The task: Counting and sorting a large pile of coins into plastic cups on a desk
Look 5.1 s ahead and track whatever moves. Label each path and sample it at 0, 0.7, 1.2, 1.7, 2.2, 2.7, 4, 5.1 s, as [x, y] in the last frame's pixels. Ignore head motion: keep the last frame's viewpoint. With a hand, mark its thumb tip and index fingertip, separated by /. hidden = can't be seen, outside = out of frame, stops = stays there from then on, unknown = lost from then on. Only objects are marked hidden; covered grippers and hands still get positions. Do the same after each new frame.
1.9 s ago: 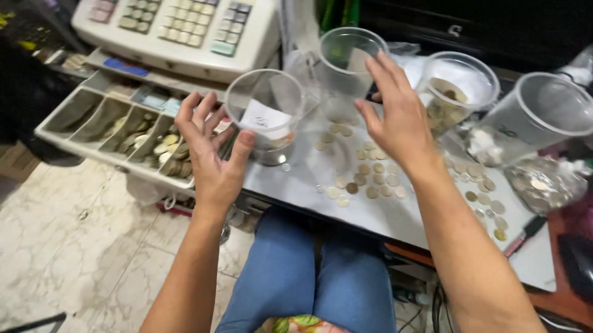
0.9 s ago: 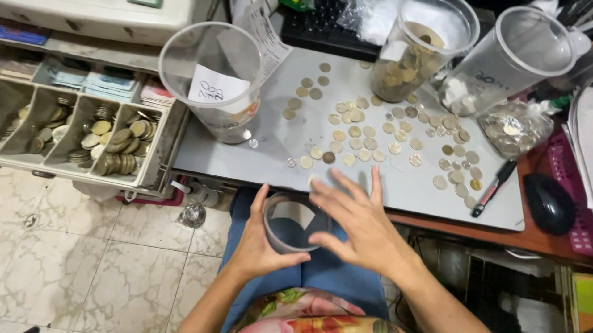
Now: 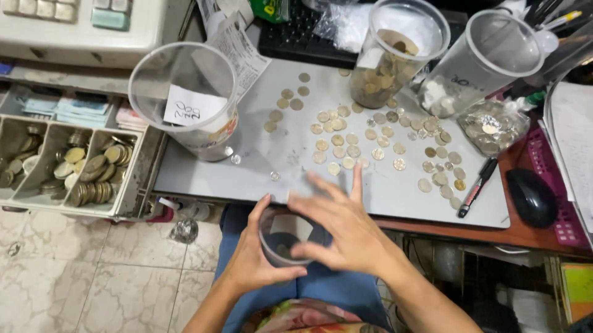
clear plastic cup with a plain paper label: [290, 237] [314, 241] [324, 239] [320, 244] [317, 244] stops
yellow brass coin: [460, 184] [460, 184] [460, 184] [460, 184] [460, 184] [460, 184] [447, 192] hidden
left hand: [303, 272]/[269, 195] [323, 278]/[296, 196] [331, 277]/[308, 197] [327, 278]/[304, 200] [325, 279]/[299, 201] [321, 279]/[296, 200] stops
right hand: [294, 250]/[289, 199] [325, 247]/[322, 192] [340, 242]/[329, 191] [340, 233]/[334, 183] [358, 224]/[374, 172] [380, 262]/[378, 202] [451, 200]/[489, 192] [413, 199]/[442, 170]

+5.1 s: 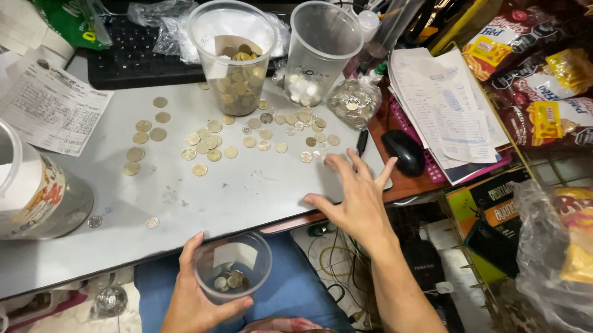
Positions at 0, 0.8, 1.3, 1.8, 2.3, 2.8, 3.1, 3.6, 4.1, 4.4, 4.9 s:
clear plastic cup with a plain paper label: [232, 271] [234, 272] [232, 274] [231, 270] [232, 269] [235, 271] [228, 270] [224, 274] [215, 275] stops
left hand: [249, 303]/[201, 234] [251, 305]/[203, 235] [250, 304]/[205, 235] [250, 301]/[200, 233] [250, 301]/[201, 233] [254, 304]/[203, 231] [248, 301]/[189, 229] [245, 299]/[186, 231] [237, 299]/[177, 233] stops
right hand: [304, 198]/[325, 160] [267, 225]/[284, 169] [251, 239]/[255, 188] [279, 241]/[282, 200] [302, 179]/[316, 151] [245, 233]/[233, 203] [239, 244]/[226, 201] [232, 207]/[237, 153] [205, 254]/[192, 202] [199, 243]/[190, 191] [197, 245]/[187, 205]

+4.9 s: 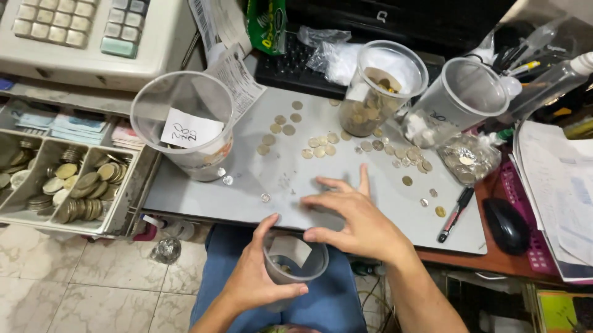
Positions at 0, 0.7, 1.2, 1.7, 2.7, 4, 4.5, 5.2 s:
right hand: [305, 229]/[300, 194] [303, 201]/[310, 165] [300, 221]/[292, 186] [308, 195]/[314, 151] [290, 182]/[286, 171] [288, 173]/[281, 145] [295, 161]/[289, 135] [286, 203]/[271, 181]

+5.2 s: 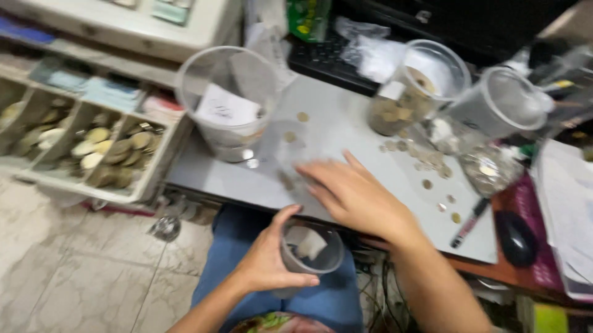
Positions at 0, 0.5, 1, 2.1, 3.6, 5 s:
clear plastic cup with a plain paper label: [310, 250] [309, 253] [316, 254] [314, 253] [320, 256] [332, 61]
left hand: [314, 283]/[298, 207] [315, 286]/[294, 204] [323, 288]/[303, 205] [320, 287]/[301, 209] [325, 291]/[311, 209] [355, 98]/[305, 47]
right hand: [310, 190]/[296, 167] [360, 209]/[353, 180] [372, 190]/[386, 153] [396, 208]/[413, 179] [364, 212]/[383, 169] [363, 193]/[383, 154]

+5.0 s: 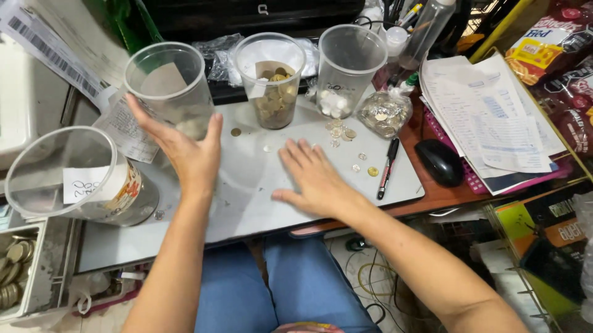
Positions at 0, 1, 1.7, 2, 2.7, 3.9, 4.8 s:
clear plastic bag of coins: [385, 112] [385, 112] [385, 112] [385, 112] [385, 112] [384, 115] [231, 173]
left hand: [218, 115]/[130, 98] [202, 250]/[215, 240] outside outside [246, 180]/[208, 146] [293, 122]/[255, 99] [217, 132]/[223, 136]
right hand: [272, 193]/[280, 148] [304, 234]/[293, 194] [301, 223]/[290, 189] [302, 227]/[288, 191] [423, 99]/[420, 87] [384, 101]/[390, 97] [239, 155]/[242, 148]

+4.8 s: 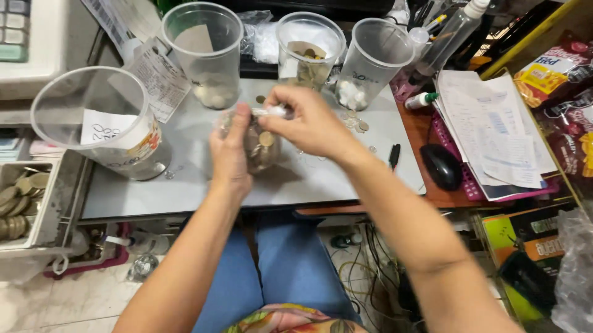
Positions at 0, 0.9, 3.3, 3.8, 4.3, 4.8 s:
clear plastic bag of coins: [254, 142] [250, 131] [271, 116] [266, 136] [272, 136] [274, 135]
left hand: [246, 99]/[247, 106] [252, 97]/[236, 106] [254, 94]/[255, 96] [277, 114]/[282, 117] [279, 108]/[279, 115] [271, 101]/[262, 104]
right hand: [266, 125]/[269, 118] [257, 129]/[261, 136] [267, 136]/[263, 118] [276, 118]/[282, 117] [283, 119]/[292, 131] [297, 136]/[309, 141]

